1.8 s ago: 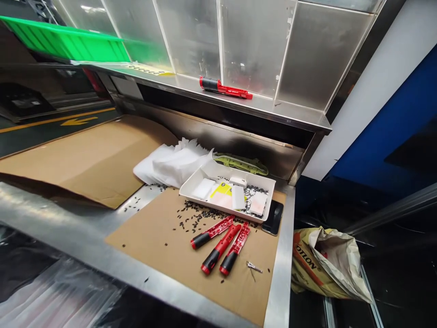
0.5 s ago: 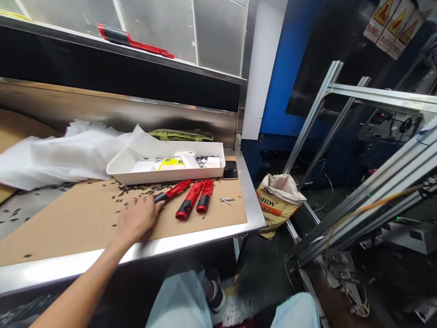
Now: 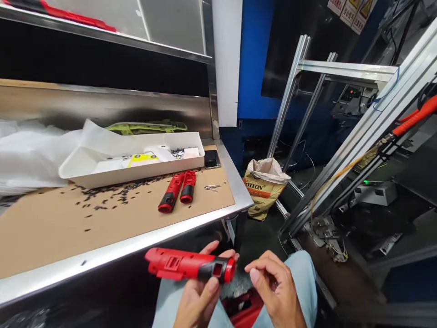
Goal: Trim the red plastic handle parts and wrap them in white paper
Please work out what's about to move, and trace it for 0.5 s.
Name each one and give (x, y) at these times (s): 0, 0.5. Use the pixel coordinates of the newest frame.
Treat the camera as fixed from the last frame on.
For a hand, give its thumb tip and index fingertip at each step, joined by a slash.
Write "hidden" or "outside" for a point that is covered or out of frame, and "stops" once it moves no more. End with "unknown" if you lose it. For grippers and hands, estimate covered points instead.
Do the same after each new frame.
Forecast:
red and black plastic handle: (191, 265) (197, 296)
left hand: (217, 275)/(213, 247) (241, 291)/(234, 271)
right hand: (251, 271)/(242, 277) (246, 287)/(240, 293)

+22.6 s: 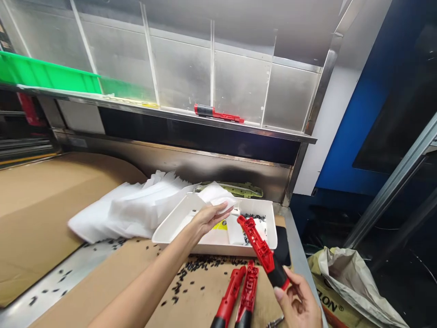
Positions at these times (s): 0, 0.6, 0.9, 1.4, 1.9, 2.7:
red and black plastic handle: (263, 251) (265, 247) (265, 254) (259, 276) (244, 298) (219, 304)
white wrapping paper sleeve: (217, 196) (238, 208) (241, 219) (231, 238) (225, 253) (202, 289)
left hand: (227, 203)/(228, 201) (243, 210)/(245, 210) (237, 221)/(244, 220) (240, 253)/(242, 248) (231, 269)/(234, 252) (193, 306)/(216, 291)
right hand: (278, 282)/(282, 268) (276, 285)/(281, 271) (277, 297)/(281, 281) (278, 319)/(285, 291) outside/(276, 318) outside/(251, 321)

